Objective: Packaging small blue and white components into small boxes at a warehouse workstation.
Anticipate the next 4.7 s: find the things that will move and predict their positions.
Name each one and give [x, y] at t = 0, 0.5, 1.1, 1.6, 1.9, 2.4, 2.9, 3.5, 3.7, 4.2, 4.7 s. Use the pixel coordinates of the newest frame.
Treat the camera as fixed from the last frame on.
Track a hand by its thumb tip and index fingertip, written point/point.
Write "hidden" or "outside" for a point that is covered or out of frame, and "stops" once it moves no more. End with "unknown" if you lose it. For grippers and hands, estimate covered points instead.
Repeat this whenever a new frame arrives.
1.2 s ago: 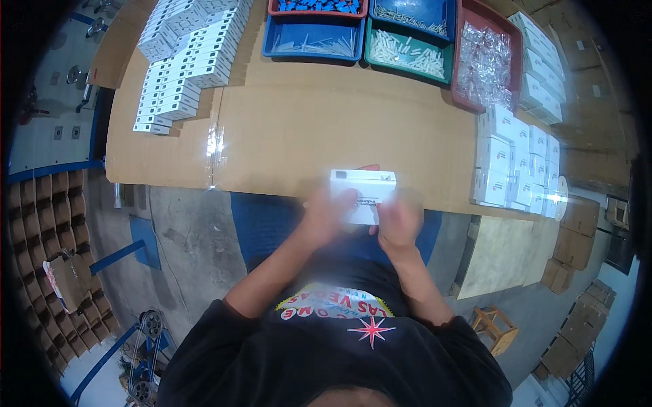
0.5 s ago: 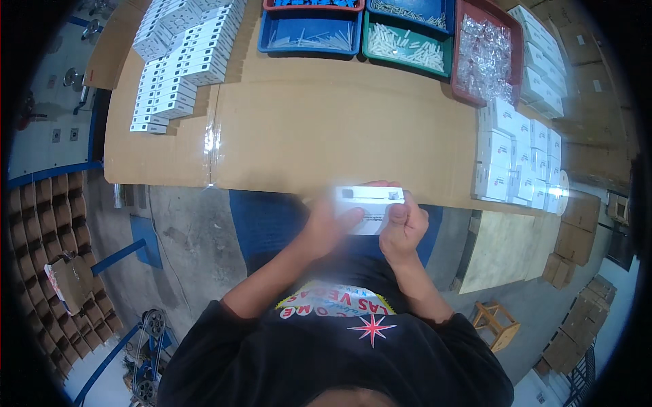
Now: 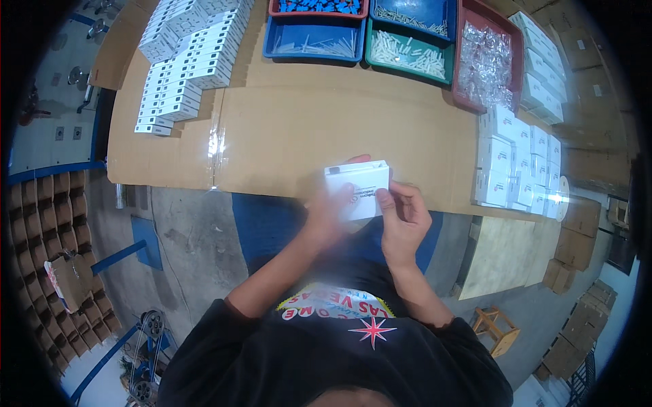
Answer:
small white product box: [358, 189] [359, 191] [371, 207] [375, 219] [374, 216] [362, 198] [360, 182] [362, 176] [360, 177] [338, 145] [247, 113]
left hand: [353, 184]/[365, 157] [350, 182]/[368, 164] [369, 212]/[384, 179] [373, 236]/[395, 198] [370, 230]/[391, 193] [355, 192]/[372, 171] [355, 178]/[361, 174] [341, 173]/[352, 169] [335, 170]/[351, 169] [296, 159]/[332, 143] [221, 177]/[236, 143]
right hand: [376, 194]/[387, 182] [377, 194]/[373, 179] [380, 206]/[376, 187] [402, 232]/[388, 198] [393, 225]/[390, 199] [376, 203]/[374, 182] [371, 196]/[367, 174] [369, 195]/[368, 170] [365, 195]/[364, 170] [329, 175]/[349, 148] [251, 124]/[258, 109]

